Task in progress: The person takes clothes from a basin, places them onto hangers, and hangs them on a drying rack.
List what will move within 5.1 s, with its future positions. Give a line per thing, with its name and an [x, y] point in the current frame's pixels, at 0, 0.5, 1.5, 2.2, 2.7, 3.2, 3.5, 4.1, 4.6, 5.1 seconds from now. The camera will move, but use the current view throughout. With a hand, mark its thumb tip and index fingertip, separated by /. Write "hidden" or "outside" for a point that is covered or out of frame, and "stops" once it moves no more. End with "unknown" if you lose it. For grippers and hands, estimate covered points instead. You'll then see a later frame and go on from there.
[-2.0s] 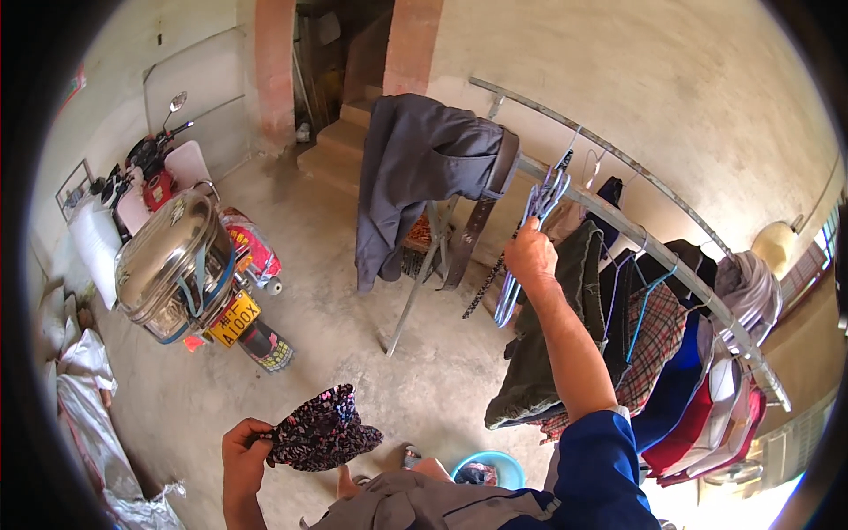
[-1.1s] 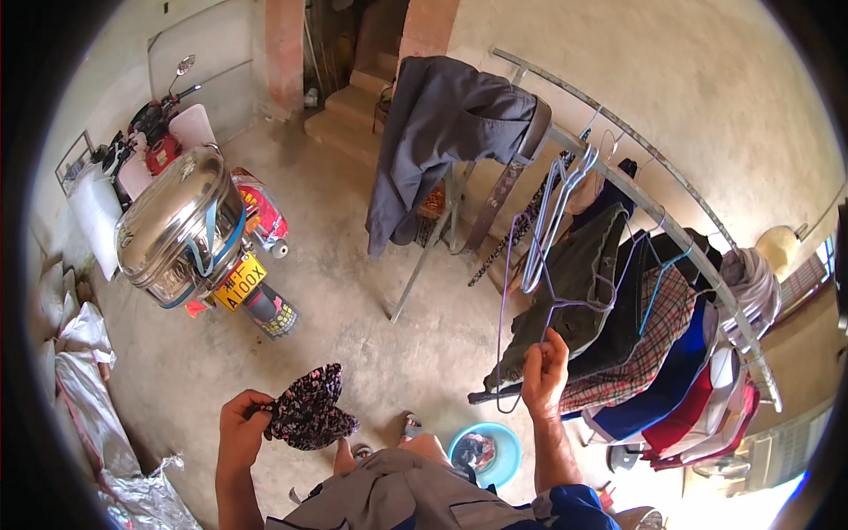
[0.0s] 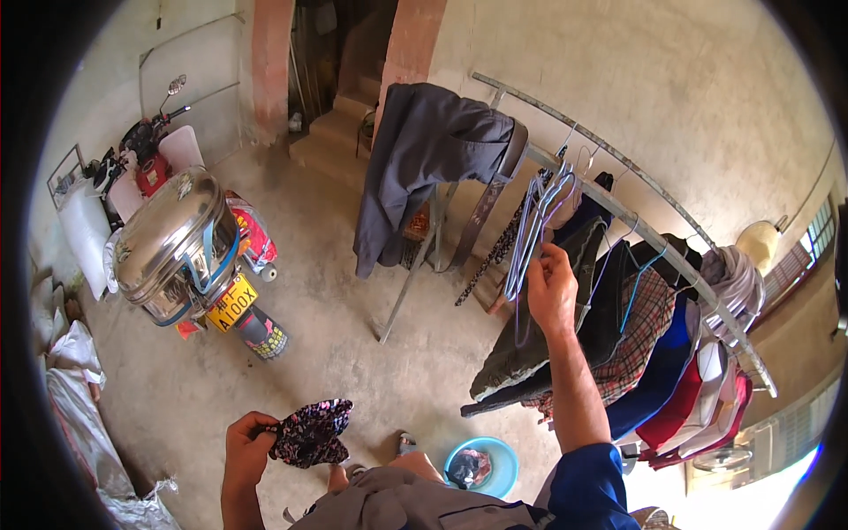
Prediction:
dark floral patterned garment: [311, 435] [323, 426] [346, 410] [325, 414] [353, 417] [395, 458] [432, 495] outside outside outside
purple wire hanger: [533, 252] [506, 211] stops
pale blue hanger: [526, 238] [526, 238] [528, 232] [499, 326] [484, 452] outside outside outside outside outside
left hand: [271, 435]/[277, 428] [275, 433]/[279, 424] [290, 423]/[295, 413] [287, 415]/[292, 407] [305, 413]/[313, 406] [349, 435]/[361, 431] [397, 470]/[409, 466] [455, 521]/[468, 518] outside outside
right hand: [534, 262]/[543, 248] [501, 209]/[509, 208] [527, 221]/[537, 224] [495, 348]/[502, 349] [481, 486]/[493, 476] outside/[532, 522] outside outside outside outside

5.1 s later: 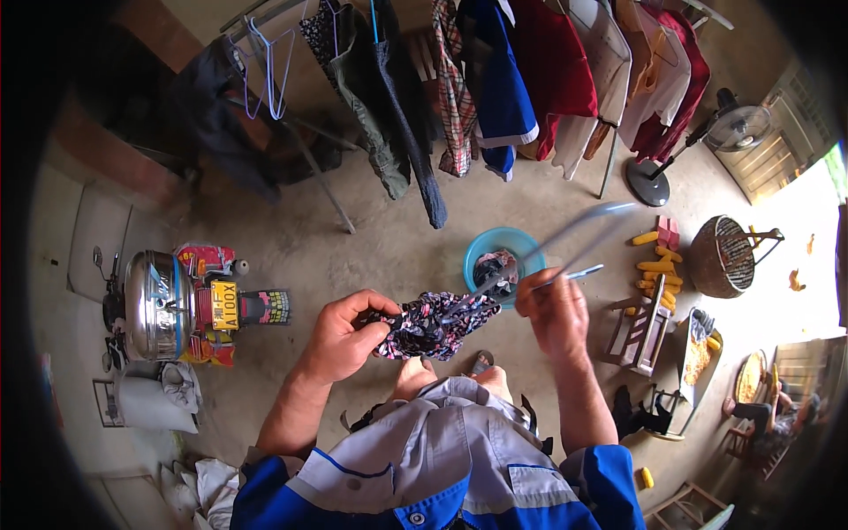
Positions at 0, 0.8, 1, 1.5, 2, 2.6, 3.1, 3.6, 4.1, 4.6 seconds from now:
dark floral patterned garment: [432, 325] [467, 326] [473, 314] [452, 309] [455, 305] [453, 299] [417, 316] [370, 317] [339, 232] [336, 118]
pale blue hanger: [543, 262] [493, 321] [486, 314] [455, 296] [439, 277] [448, 269] [398, 291] [327, 284] [319, 197] [323, 37]
left hand: [383, 327]/[396, 314] [382, 313]/[385, 298] [383, 316]/[390, 306] [376, 323]/[370, 318] [333, 317]/[327, 310] [341, 315]/[334, 309] [318, 342]/[309, 321] [284, 368]/[278, 344] [282, 357]/[280, 345] [281, 329]/[283, 320]
right hand: [560, 276]/[539, 283] [537, 325]/[545, 321] [512, 323]/[520, 318] [506, 296]/[509, 277] [589, 269]/[586, 263] [500, 294]/[499, 277] [388, 275]/[383, 277] [316, 263]/[325, 250] [290, 155]/[301, 143] [294, 30]/[295, 32]

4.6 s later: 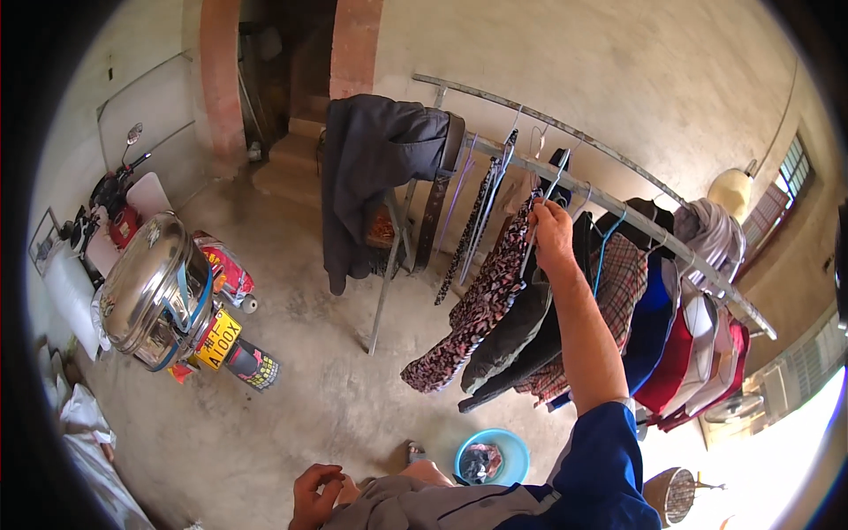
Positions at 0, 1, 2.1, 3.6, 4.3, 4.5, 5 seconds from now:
dark floral patterned garment: [484, 302] [466, 317] stops
dark gray shorts with light lining: [476, 465] [476, 465] [476, 465] [482, 460] [497, 488] [541, 484] [575, 485]
left hand: [338, 481]/[339, 469] [373, 480]/[376, 471] outside/[471, 527] [417, 522]/[417, 498] [455, 510]/[453, 506] [517, 499]/[512, 498] [540, 492]/[537, 493]
right hand: [535, 206]/[528, 203] [646, 513]/[614, 505] unknown

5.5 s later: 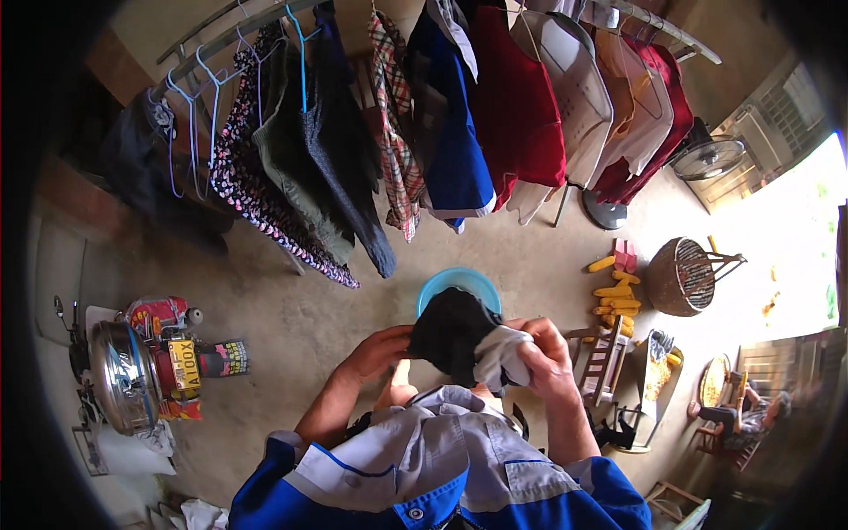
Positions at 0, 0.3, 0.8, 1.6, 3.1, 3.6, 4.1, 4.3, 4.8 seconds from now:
dark gray shorts with light lining: [464, 338] [465, 346] [472, 336] [448, 328] [465, 360] [474, 355] [458, 366] [472, 370] [461, 367]
left hand: [415, 345]/[428, 330] [446, 364]/[448, 339] [428, 332]/[455, 322] [426, 330]/[456, 314] [440, 352]/[440, 350] [455, 342]/[462, 344] [460, 356]/[463, 328] [471, 370]/[483, 348] [450, 394]/[445, 374]
right hand: [518, 343]/[517, 338] [494, 349]/[496, 335] [434, 388]/[428, 370] [447, 375]/[456, 362] [509, 339]/[509, 335] [524, 338]/[525, 333] [509, 362]/[510, 358] [495, 378]/[495, 370] [500, 357]/[502, 353]

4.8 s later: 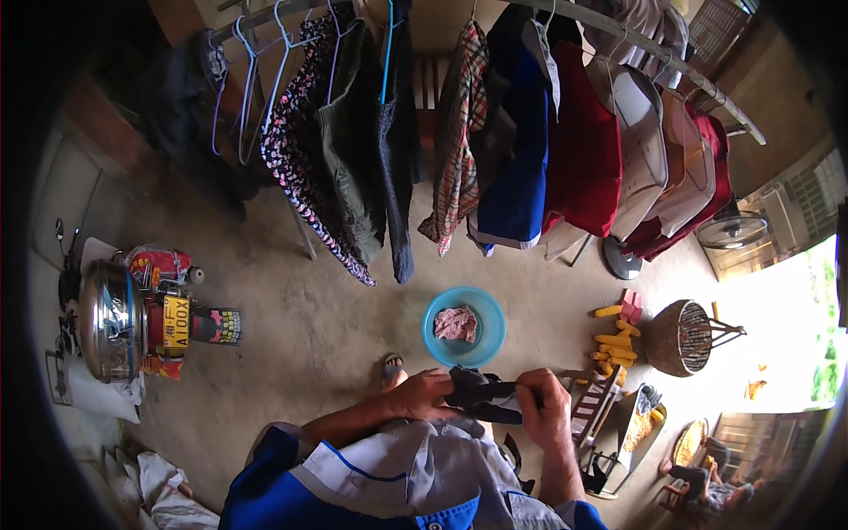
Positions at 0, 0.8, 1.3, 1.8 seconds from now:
dark gray shorts with light lining: [484, 394] [429, 364] [458, 387] [451, 363]
left hand: [457, 415]/[457, 395] [388, 306]/[395, 314] [391, 343]/[390, 344] [399, 321]/[406, 311]
right hand: [520, 390]/[525, 387] [479, 435]/[482, 412] [529, 389]/[529, 380] [514, 377]/[501, 378]

